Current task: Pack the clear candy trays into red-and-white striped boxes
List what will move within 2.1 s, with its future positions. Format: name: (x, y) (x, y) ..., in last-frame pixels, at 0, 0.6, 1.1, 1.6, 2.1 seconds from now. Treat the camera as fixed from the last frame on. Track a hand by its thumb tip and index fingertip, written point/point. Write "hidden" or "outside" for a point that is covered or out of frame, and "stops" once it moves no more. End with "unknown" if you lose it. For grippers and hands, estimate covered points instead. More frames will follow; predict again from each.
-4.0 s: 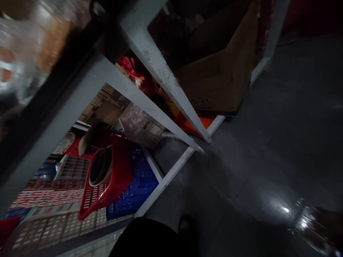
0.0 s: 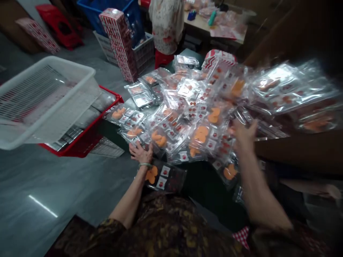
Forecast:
white plastic basket: (44, 100) (44, 100) (44, 100) (38, 98) outside
right hand: (234, 120)/(244, 120) (198, 144)/(205, 134) (159, 174)/(159, 161) (155, 166)/(156, 153) (153, 163)/(157, 150)

